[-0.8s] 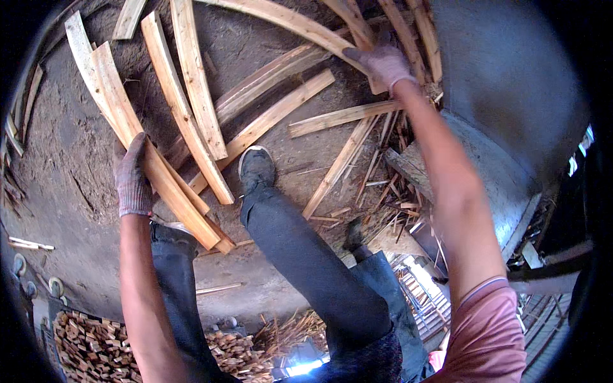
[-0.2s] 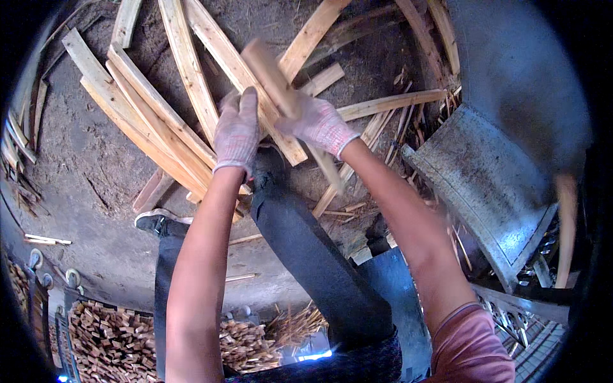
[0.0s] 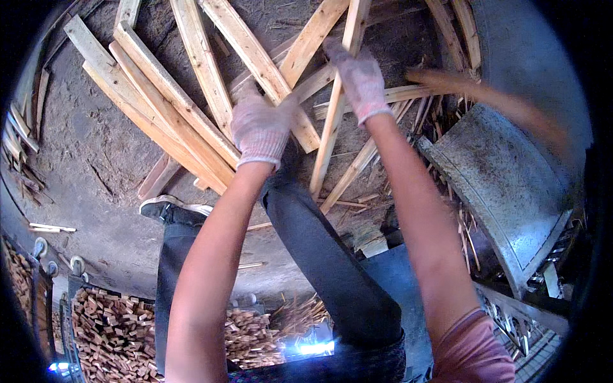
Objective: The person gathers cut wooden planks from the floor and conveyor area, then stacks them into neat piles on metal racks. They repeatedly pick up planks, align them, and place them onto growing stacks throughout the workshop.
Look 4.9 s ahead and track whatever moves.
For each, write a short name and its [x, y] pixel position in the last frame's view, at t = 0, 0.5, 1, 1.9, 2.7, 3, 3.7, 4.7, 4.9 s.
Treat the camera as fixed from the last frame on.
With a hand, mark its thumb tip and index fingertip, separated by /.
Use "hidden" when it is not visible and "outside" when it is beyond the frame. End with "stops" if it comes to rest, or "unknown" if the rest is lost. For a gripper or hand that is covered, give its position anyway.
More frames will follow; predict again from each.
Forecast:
wide knotty wooden plank: [261, 69] [256, 86] [142, 152] [169, 130] [169, 130] [169, 130] hidden hidden hidden
broad tan wooden plank: [311, 40] [289, 73] [176, 125] [149, 76] [149, 76] hidden hidden hidden hidden
slim light wooden plank: [337, 101] [312, 83] [189, 111] [205, 120] [205, 120] [205, 120] hidden hidden hidden
reddish knotty wooden plank: [311, 86] [311, 86] [311, 86] [311, 86] [311, 86] [318, 107] [186, 104] [213, 71] [213, 71]
narrow tan wooden plank: [388, 96] [388, 96] [388, 96] [388, 96] [265, 127] [173, 144] [168, 131] stops
light knotty wooden plank: [356, 165] [356, 165] [356, 165] [356, 165] [356, 165] [356, 165] [356, 165] [308, 88] [199, 80]
left hand: [289, 94]/[253, 85] [284, 137]/[272, 132] [205, 181]/[188, 169] [210, 135]/[203, 101] [268, 167]/[259, 147] [193, 145]/[180, 139] [163, 136]/[124, 126] [203, 143]/[170, 118] [186, 136]/[152, 119]
right hand: [329, 50]/[328, 55] [296, 78]/[311, 100] [151, 58]/[196, 49] [351, 100]/[356, 109] [310, 115]/[313, 116] [327, 85]/[339, 91] [210, 94]/[242, 69] [315, 127]/[320, 118] [344, 66]/[356, 57]

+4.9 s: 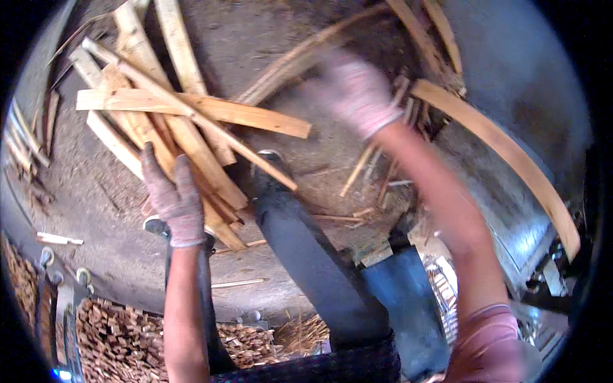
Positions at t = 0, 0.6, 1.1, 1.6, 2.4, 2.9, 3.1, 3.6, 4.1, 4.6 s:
orange-toned wooden plank: [129, 158] [129, 158] [129, 158] [129, 158] [129, 158] [147, 168] [142, 168] [152, 185] [143, 221] [149, 336]
reddish knotty wooden plank: [196, 107] [196, 107] [196, 107] [196, 107] [196, 107] [196, 107] [156, 139] hidden hidden hidden
narrow tan wooden plank: [165, 153] [165, 153] [165, 153] [165, 153] [165, 153] [165, 153] [170, 162] [168, 180] [160, 216] [169, 331]
light knotty wooden plank: [192, 113] [192, 113] [192, 113] [192, 113] [192, 113] [192, 113] [179, 134] [170, 154] [156, 201] [164, 332]
wide light wooden plank: [185, 129] [185, 129] [185, 129] [185, 129] [185, 129] [185, 129] [182, 158] hidden hidden hidden
smooth tan wooden plank: [512, 155] [512, 155] [390, 44] [412, 41] [273, 92] [204, 126] [192, 147] [186, 156] [188, 192] [222, 313]
slim tan wooden plank: hidden hidden [413, 19] [414, 97] [293, 102] [264, 112] [231, 145] [224, 131] hidden hidden
left hand: [180, 158]/[151, 144] [170, 165]/[145, 151] [166, 175]/[138, 171] [156, 174]/[137, 173] [140, 174]/[130, 177] [139, 155]/[157, 146] [149, 159]/[159, 151] [145, 150]/[165, 140] [143, 178]/[165, 166] [141, 292]/[169, 260]
right hand: [314, 87]/[328, 77] [383, 21]/[401, 9] [387, 41]/[405, 35] [402, 48]/[418, 35] [272, 111]/[293, 92] [206, 79]/[242, 61] [188, 124]/[215, 92] [183, 109]/[189, 104] [163, 142]/[177, 143] [150, 243]/[172, 235]

